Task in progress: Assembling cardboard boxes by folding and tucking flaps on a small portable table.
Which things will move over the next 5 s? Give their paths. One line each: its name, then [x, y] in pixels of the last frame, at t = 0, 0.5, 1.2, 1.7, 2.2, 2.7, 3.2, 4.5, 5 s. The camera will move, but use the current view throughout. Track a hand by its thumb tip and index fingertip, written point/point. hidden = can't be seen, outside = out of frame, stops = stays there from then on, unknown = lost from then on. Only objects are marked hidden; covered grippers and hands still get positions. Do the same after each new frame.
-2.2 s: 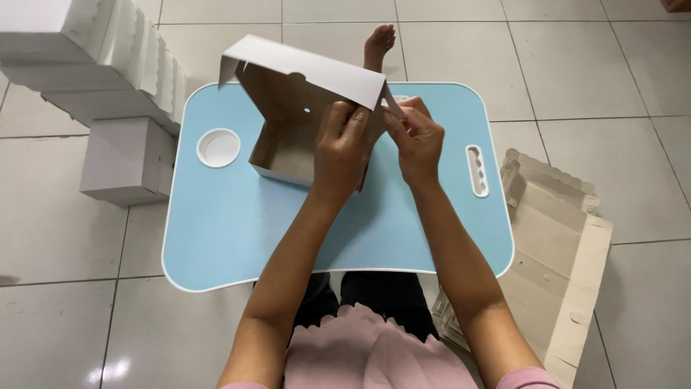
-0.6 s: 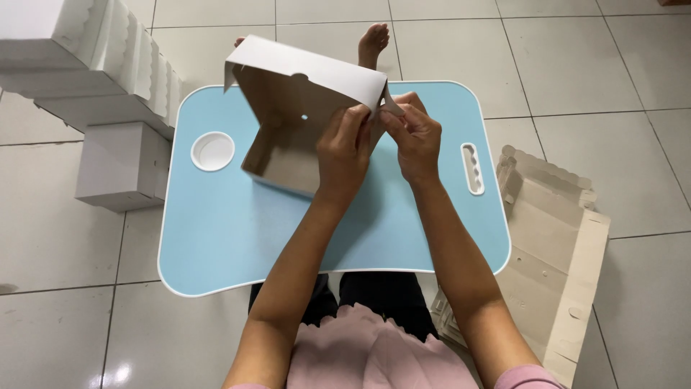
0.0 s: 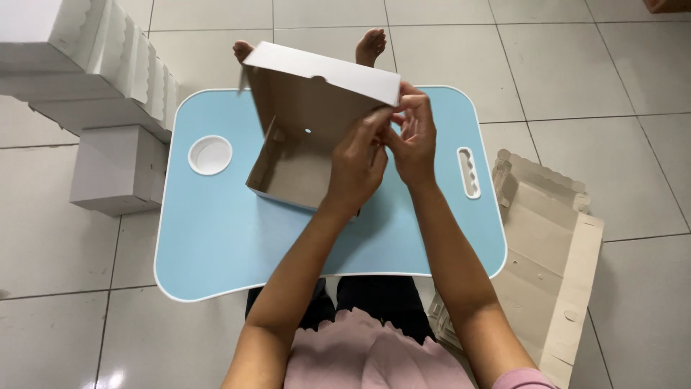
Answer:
white cardboard box with lid: [315, 128] [343, 134] [349, 143] [341, 131] [333, 118] [333, 120] [337, 122] [349, 151] [347, 151]
left hand: [377, 138]/[390, 108] [309, 138]/[256, 81] [314, 141]/[264, 94] [267, 133]/[262, 124] [266, 125]/[259, 136] [270, 130]/[265, 132] [293, 138]/[244, 114] [280, 134]/[282, 109] [253, 130]/[252, 95]
right hand: [371, 123]/[390, 110] [395, 105]/[398, 96] [278, 108]/[305, 118] [295, 106]/[293, 103] [278, 125]/[278, 127] [279, 137]/[280, 131] [291, 140]/[293, 131] [380, 140]/[381, 102] [404, 129]/[376, 102]

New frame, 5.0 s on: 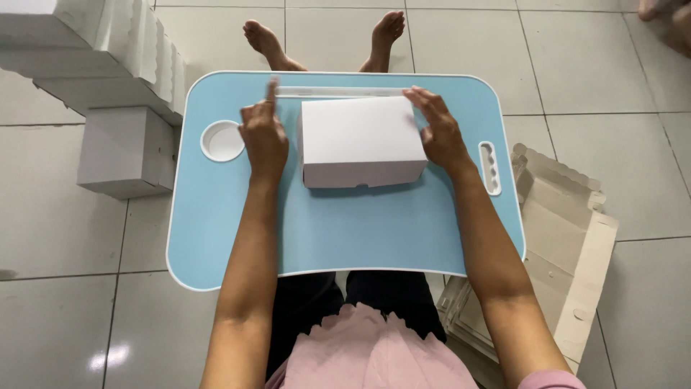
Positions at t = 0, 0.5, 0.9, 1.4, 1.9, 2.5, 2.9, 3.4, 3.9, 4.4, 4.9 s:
white cardboard box with lid: [362, 140] [358, 139] [359, 127] [215, 126] [124, 148] [125, 136] [116, 144] stops
left hand: [271, 117]/[272, 81] [318, 131]/[306, 101] [313, 126]/[293, 99] [134, 152]/[100, 140] [68, 172]/[49, 185] [93, 152]/[46, 166] [260, 164]/[255, 133] [432, 177]/[432, 143] [465, 187]/[468, 153] stops
right hand: [431, 122]/[404, 92] [399, 123]/[409, 95] [403, 128]/[406, 98] [261, 112]/[246, 102] [204, 156]/[192, 151] [210, 166]/[199, 160] [292, 153]/[289, 126] [544, 181]/[549, 166] [488, 248]/[515, 237] [483, 252]/[497, 233] [488, 253]/[506, 231]

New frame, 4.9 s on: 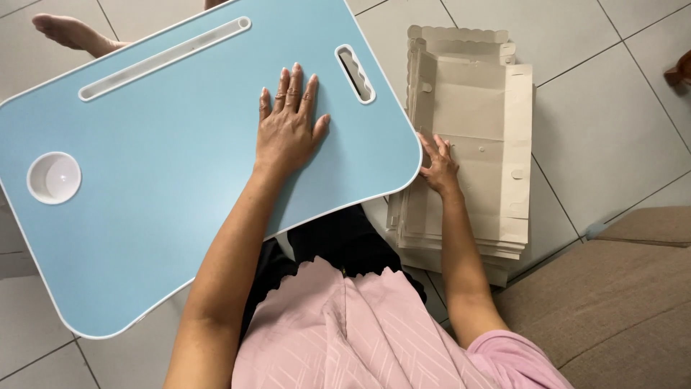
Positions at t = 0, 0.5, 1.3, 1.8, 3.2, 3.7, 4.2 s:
flat cardboard box blank: [474, 147] [475, 147] [475, 145] [484, 139] [599, 137] [377, 118] [180, 170]
left hand: [326, 116]/[313, 77] [326, 115]/[313, 76] [326, 116]/[312, 76] [327, 115]/[314, 76] [457, 109]/[457, 88] [322, 126]/[350, 109] [145, 212]/[111, 184]
right hand: [409, 164]/[419, 134] [414, 151]/[416, 122] [424, 130]/[436, 134] [478, 133]/[472, 119] [607, 153]/[614, 123] [319, 136]/[312, 97] [172, 193]/[154, 170]

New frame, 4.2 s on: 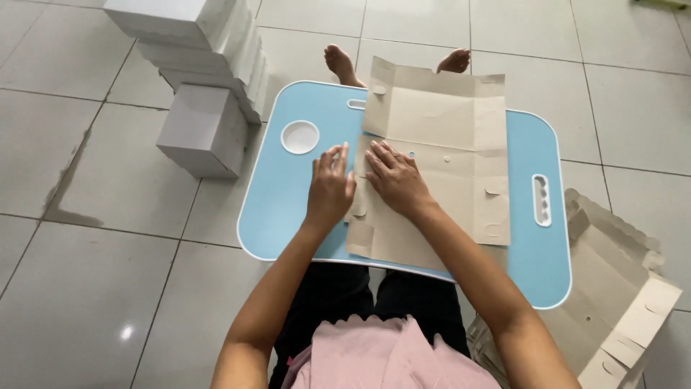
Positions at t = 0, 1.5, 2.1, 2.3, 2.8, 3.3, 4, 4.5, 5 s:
flat cardboard box blank: [432, 162] [417, 171] [417, 170] [416, 171] [415, 170] [414, 176] [420, 178] [419, 154] [411, 148]
left hand: [348, 174]/[347, 144] [360, 246]/[359, 237] [374, 270]/[391, 231] [348, 263]/[361, 222] [351, 251]/[368, 230] [337, 230]/[348, 223] [345, 234]/[352, 226] [358, 154]/[343, 127] [428, 186]/[432, 162]
right hand: [365, 174]/[365, 153] [479, 262]/[472, 254] [402, 283]/[421, 243] [428, 281]/[460, 239] [424, 273]/[445, 236] [475, 270]/[478, 247] [492, 256]/[493, 247] [490, 152]/[500, 145] [436, 157]/[432, 144]

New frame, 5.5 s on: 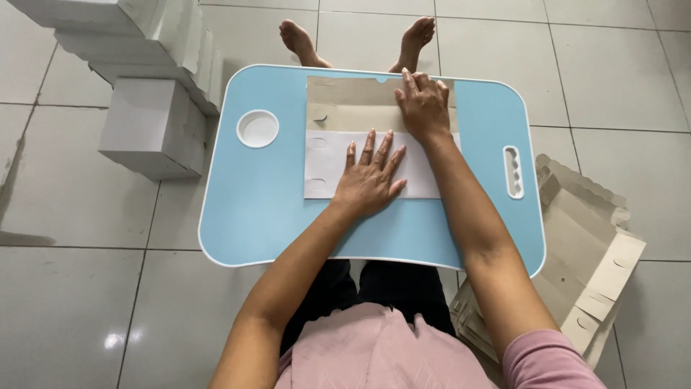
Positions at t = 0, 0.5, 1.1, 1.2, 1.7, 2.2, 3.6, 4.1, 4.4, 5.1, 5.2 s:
flat cardboard box blank: [381, 138] [384, 152] stops
left hand: [405, 181]/[403, 150] [386, 156]/[390, 132] [348, 129]/[334, 105] [346, 129]/[333, 105] [396, 149]/[395, 120] [351, 129]/[340, 103] [356, 139]/[348, 113] [407, 195]/[409, 157] [362, 179]/[358, 145] [364, 171]/[357, 140] [364, 173]/[358, 140]
right hand: [396, 89]/[404, 70] [398, 130]/[399, 130] [362, 134]/[370, 112] [349, 137]/[355, 115] [418, 130]/[429, 111] [393, 129]/[401, 110] [378, 157]/[386, 130] [413, 147]/[422, 124] [397, 157]/[403, 141] [407, 157]/[426, 130] [403, 157]/[424, 129]

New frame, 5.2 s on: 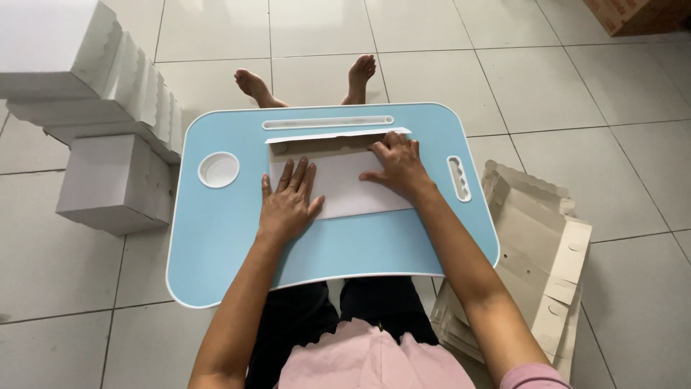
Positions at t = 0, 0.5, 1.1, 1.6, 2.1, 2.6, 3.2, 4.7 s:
flat cardboard box blank: [342, 174] [343, 173] [347, 191] [345, 193] [346, 201] [329, 195] stops
left hand: [323, 197]/[313, 167] [299, 202]/[303, 192] [347, 271]/[340, 237] [295, 276]/[283, 235] [281, 278]/[285, 289] [338, 285]/[346, 269] [365, 300]/[381, 262] [294, 213]/[284, 183]
right hand: [357, 178]/[373, 150] [389, 189]/[393, 195] [349, 274]/[349, 238] [415, 256]/[415, 219] [433, 257]/[435, 262] [391, 269]/[391, 245] [434, 206]/[424, 187] [355, 198]/[354, 177]

